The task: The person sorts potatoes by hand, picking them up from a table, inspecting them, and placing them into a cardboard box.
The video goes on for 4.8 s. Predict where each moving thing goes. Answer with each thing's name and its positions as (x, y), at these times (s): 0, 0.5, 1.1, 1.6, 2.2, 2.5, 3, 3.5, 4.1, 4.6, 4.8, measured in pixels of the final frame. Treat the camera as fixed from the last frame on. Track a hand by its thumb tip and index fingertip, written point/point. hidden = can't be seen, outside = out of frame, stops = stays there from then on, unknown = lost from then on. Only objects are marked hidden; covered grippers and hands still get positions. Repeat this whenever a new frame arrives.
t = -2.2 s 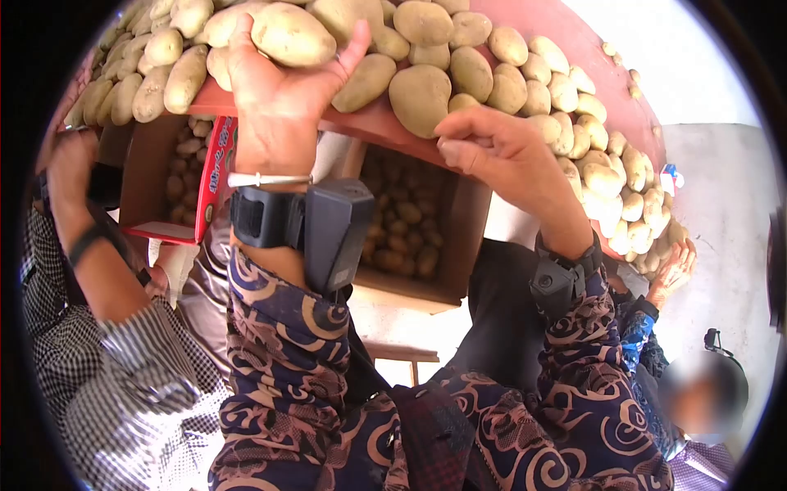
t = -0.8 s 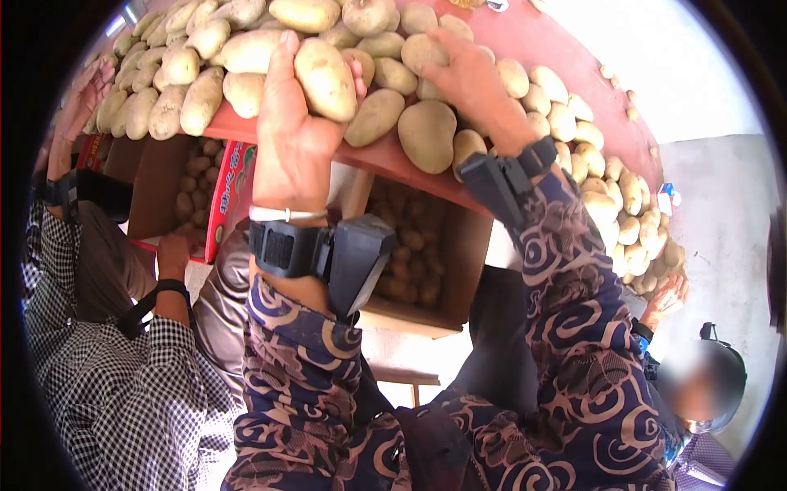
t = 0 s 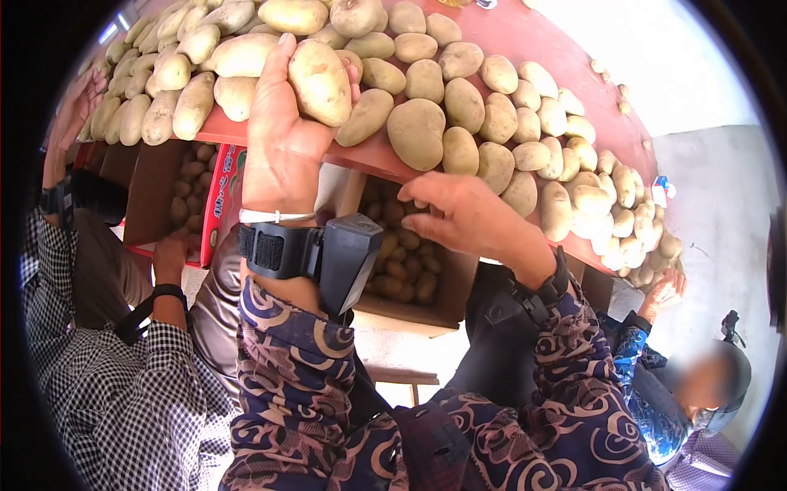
oblong yellow potato: (320, 82) (391, 76) (391, 247) hidden hidden hidden hidden hidden hidden hidden hidden
small greenish potato: (569, 102) (569, 102) (569, 102) (569, 102) (569, 102) (569, 102) (569, 102) (569, 102) (568, 99) (561, 99) (587, 91)
left hand: (287, 36)/(325, 41) (360, 28)/(380, 35) (277, 48)/(305, 56) (276, 52)/(299, 60) (278, 50)/(301, 55) (283, 47)/(306, 51) (299, 44)/(324, 46) (318, 27)/(342, 34) (338, 20)/(362, 27) (346, 15)/(367, 23) unknown
right hand: (413, 221)/(402, 192) (376, 106)/(406, 52) (417, 262)/(418, 230) (410, 240)/(418, 207) (415, 236)/(417, 198) (419, 225)/(422, 187) (445, 204)/(453, 174) (583, 91)/(587, 81) (582, 103)/(579, 88) (567, 110)/(559, 88) (588, 110)/(582, 83)

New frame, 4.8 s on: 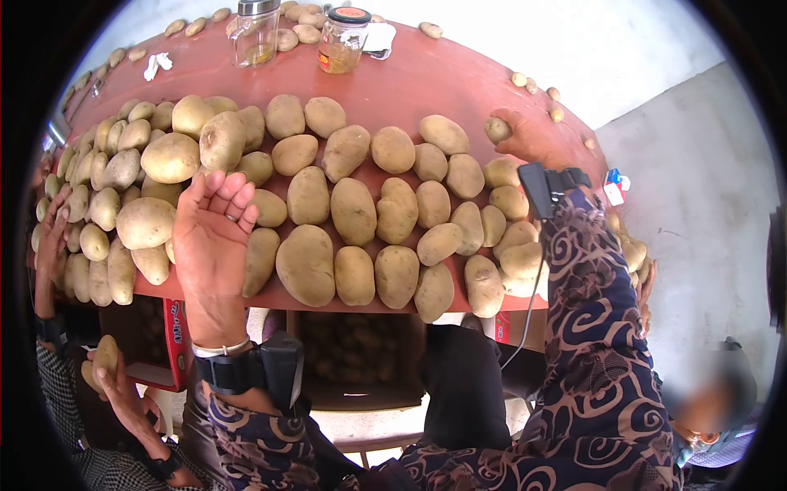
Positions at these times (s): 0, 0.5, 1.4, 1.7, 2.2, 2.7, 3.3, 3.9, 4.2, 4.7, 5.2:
small greenish potato: (497, 129) (502, 172) (510, 174) stops
pale oval potato: (444, 134) (444, 134) (432, 126) (472, 125) (525, 208) (519, 213) stops
large blemished potato: (221, 140) (221, 140) (221, 140) (221, 140) (221, 140) (221, 140) (221, 140) (220, 144) (196, 159) (176, 230) (166, 229)
right hand: (503, 149)/(492, 119) (515, 192)/(508, 157) (426, 137)/(431, 108) (470, 146)/(467, 110) (529, 229)/(522, 192) (519, 222)/(516, 188) (270, 193)/(246, 157) (225, 173)/(212, 122) (194, 193)/(198, 126) (262, 194)/(255, 144) (417, 184)/(427, 152)

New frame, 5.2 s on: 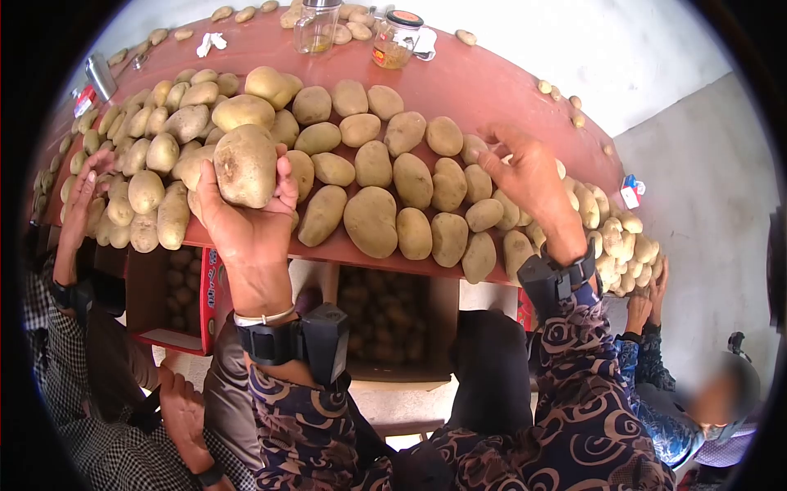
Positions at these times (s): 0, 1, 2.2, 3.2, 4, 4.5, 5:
broad heart-shaped potato: (371, 221) (371, 221) (371, 221) (371, 221) (371, 221) (376, 242) (392, 334)
large blemished potato: (246, 166) (241, 172) (268, 177) (263, 192) (260, 190) (263, 188) (266, 190)
short oval potato: (413, 233) (413, 233) (413, 233) (413, 233) (403, 342) hidden hidden
tapered tan potato: (478, 257) (478, 257) hidden (455, 346) hidden hidden hidden
left hand: (203, 162)/(249, 135) (206, 168)/(258, 139) (226, 172)/(281, 144) (221, 189)/(278, 158) (218, 185)/(271, 154) (220, 184)/(276, 153) (223, 185)/(278, 154)
right hand: (479, 155)/(485, 132) (478, 228)/(477, 200) (446, 263)/(459, 214) (440, 334)/(427, 311) (405, 257)/(409, 231) (383, 268)/(371, 224) (401, 305)/(392, 282)

